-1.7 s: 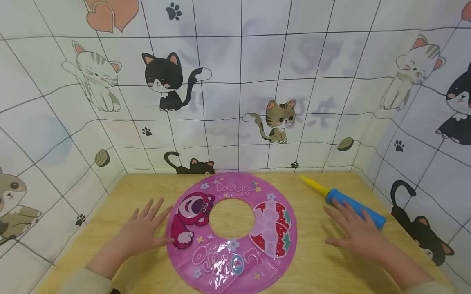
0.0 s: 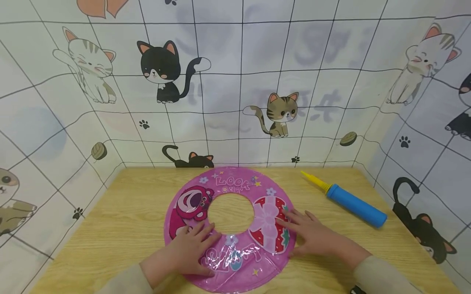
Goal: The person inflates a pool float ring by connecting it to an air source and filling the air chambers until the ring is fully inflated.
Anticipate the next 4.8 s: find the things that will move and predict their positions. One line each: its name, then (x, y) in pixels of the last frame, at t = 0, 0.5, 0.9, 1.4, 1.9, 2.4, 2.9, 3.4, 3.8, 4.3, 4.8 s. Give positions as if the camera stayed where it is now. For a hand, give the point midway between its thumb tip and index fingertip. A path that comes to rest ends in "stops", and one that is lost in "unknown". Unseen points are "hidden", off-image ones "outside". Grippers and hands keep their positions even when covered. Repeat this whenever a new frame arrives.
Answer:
left hand: (221, 254) (220, 255) (214, 252) (208, 247) (216, 250) (216, 259) (213, 253) (212, 250) (216, 248) (226, 262) (226, 266)
right hand: (284, 237) (284, 241) (287, 248) (288, 256) (285, 240) (281, 240) (283, 251) (283, 268) (284, 259) (285, 241) (284, 239)

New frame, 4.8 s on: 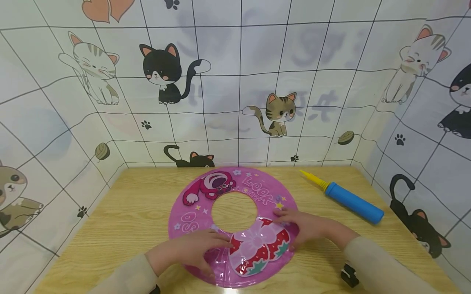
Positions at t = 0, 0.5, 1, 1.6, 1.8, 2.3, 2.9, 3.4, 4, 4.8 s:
pink inflatable swim ring: (234, 226) (233, 223) (230, 223) (230, 223) (230, 223) (230, 223) (227, 224) (223, 224) stops
left hand: (226, 262) (218, 251) (210, 246) (225, 252) (232, 255) (232, 254) (219, 248) (211, 243) (220, 243) (250, 252)
right hand: (283, 235) (283, 246) (278, 263) (291, 238) (291, 234) (286, 235) (284, 253) (280, 270) (277, 263) (267, 252)

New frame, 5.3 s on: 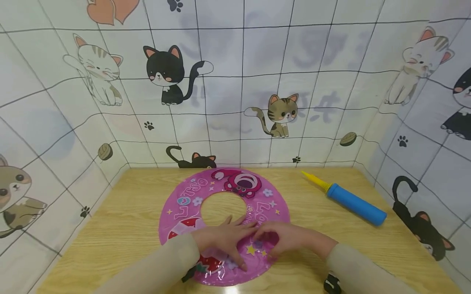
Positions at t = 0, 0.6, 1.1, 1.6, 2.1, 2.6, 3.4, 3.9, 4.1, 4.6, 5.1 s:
right hand: (264, 249) (264, 249) (264, 246) (264, 247) (265, 246) (266, 247) (271, 250) (276, 249) (281, 247) (304, 229) (330, 211)

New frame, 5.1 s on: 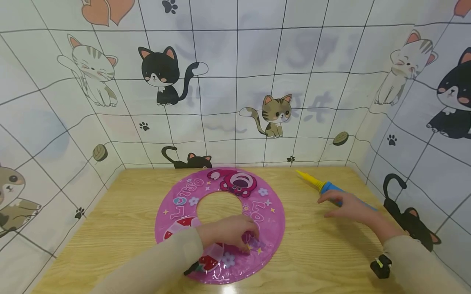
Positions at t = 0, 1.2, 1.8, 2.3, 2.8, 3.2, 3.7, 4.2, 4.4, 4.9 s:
blue hand pump with yellow nozzle: (341, 197) (339, 200) (336, 204) (338, 215) (337, 225) (333, 232) (326, 243) (325, 246) (322, 245) (320, 239)
right hand: (323, 208) (336, 209) (336, 215) (340, 224) (344, 235) (341, 244) (336, 252) (333, 254) (331, 254) (323, 246)

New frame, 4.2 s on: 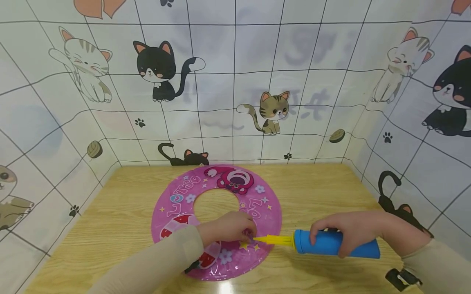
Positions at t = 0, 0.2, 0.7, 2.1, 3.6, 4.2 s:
blue hand pump with yellow nozzle: (322, 243) (319, 242) (317, 236) (314, 235) (293, 214) (288, 214)
right hand: (329, 251) (327, 250) (320, 243) (323, 240) (309, 202) (300, 204)

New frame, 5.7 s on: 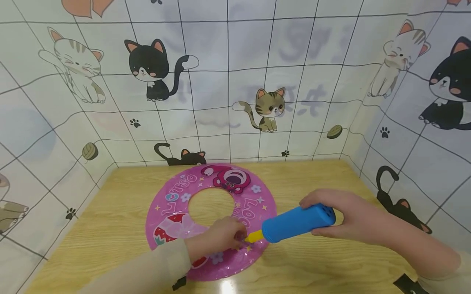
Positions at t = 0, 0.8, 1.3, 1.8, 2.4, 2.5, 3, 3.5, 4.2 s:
pink inflatable swim ring: (211, 221) (210, 221) (210, 221) (203, 219) (201, 217) (201, 217) (198, 216) (195, 216) (194, 214)
blue hand pump with yellow nozzle: (290, 225) (292, 227) (295, 229) (286, 229) (287, 236) (287, 237) (285, 231) (279, 229) (278, 225)
left hand: (247, 244) (248, 243) (245, 243) (237, 241) (234, 241) (234, 241) (228, 232) (223, 230) (216, 225)
right hand: (310, 223) (317, 228) (320, 230) (312, 234) (317, 240) (317, 240) (317, 235) (312, 234) (313, 229)

